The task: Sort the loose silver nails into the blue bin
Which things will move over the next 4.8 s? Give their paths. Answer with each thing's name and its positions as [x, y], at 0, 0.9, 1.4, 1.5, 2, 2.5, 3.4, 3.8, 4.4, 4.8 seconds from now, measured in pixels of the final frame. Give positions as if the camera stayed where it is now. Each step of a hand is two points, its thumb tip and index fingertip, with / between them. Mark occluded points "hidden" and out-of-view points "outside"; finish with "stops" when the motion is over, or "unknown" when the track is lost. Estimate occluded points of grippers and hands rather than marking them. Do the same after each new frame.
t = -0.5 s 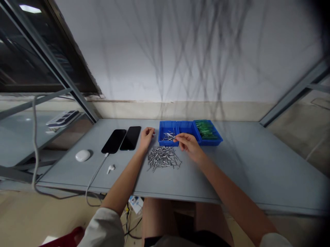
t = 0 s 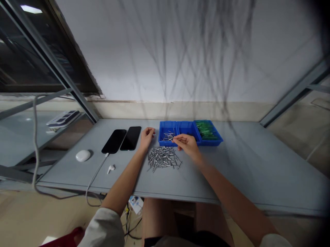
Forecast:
silver nail: hidden hidden hidden hidden [174, 150] [173, 147] [179, 130] [175, 133] hidden hidden
right hand: [173, 139]/[174, 139] [172, 146]/[169, 143] [175, 151]/[172, 150] [174, 151]/[172, 150] [174, 151]/[173, 152] [173, 149]/[172, 149] [184, 133]/[184, 131] [180, 134]/[180, 134] [176, 141]/[173, 136] [173, 146]/[171, 145]

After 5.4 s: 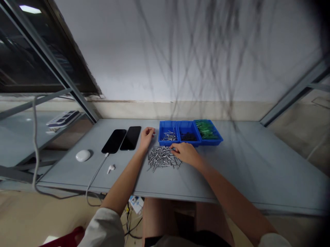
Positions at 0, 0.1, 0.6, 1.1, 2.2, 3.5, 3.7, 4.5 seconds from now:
silver nail: hidden hidden [173, 148] [173, 144] [174, 136] hidden hidden hidden
right hand: [173, 151]/[170, 150] [173, 150]/[170, 150] [173, 148]/[171, 149] [172, 146]/[171, 146] [177, 136]/[178, 136] [178, 151]/[174, 151] [177, 151]/[174, 151] [172, 150]/[172, 149]

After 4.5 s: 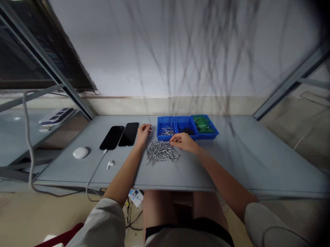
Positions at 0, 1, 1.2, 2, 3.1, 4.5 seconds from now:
silver nail: [171, 143] [171, 131] hidden hidden hidden hidden
silver nail: hidden hidden hidden [177, 150] [177, 126] hidden
right hand: [170, 144]/[170, 143] [174, 134]/[174, 134] [173, 138]/[172, 137] [177, 155]/[178, 154] [178, 130]/[177, 129] [175, 142]/[187, 139]

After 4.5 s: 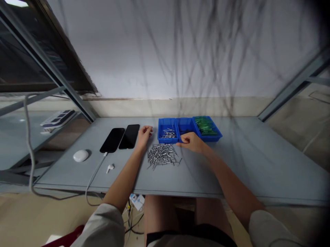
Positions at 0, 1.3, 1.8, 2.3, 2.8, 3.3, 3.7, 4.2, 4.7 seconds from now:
silver nail: [180, 161] [177, 145] [177, 132] [174, 134] hidden hidden hidden hidden hidden
right hand: [177, 145]/[189, 142] [177, 148]/[177, 147] [178, 132]/[179, 132] [176, 136]/[176, 133] [175, 143]/[172, 139] [178, 154]/[174, 150] [180, 152]/[176, 150] [180, 153]/[172, 147] [178, 154]/[173, 148]

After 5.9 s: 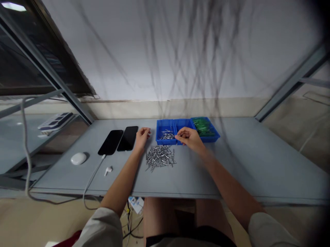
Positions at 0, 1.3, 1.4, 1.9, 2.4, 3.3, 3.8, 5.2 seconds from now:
silver nail: [174, 155] [174, 152] [174, 152] [173, 152] [174, 149] [174, 134] [172, 130] hidden
right hand: [174, 137]/[178, 136] [175, 158]/[173, 151] [174, 159]/[173, 151] [175, 158]/[173, 151] [174, 155]/[173, 150] [178, 133]/[180, 132] [177, 130]/[178, 130] [166, 158]/[166, 158]

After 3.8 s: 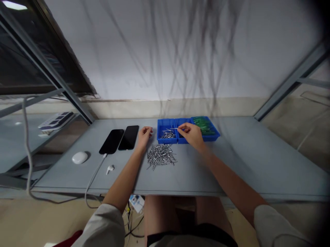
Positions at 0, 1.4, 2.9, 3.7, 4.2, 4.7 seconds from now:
silver nail: hidden [169, 154] [173, 132] hidden hidden hidden
left hand: [152, 127]/[151, 129] [153, 127]/[152, 129] [159, 131]/[158, 129] stops
right hand: [177, 129]/[178, 128] [167, 156]/[166, 156] [177, 135]/[176, 134] [174, 148]/[169, 146] stops

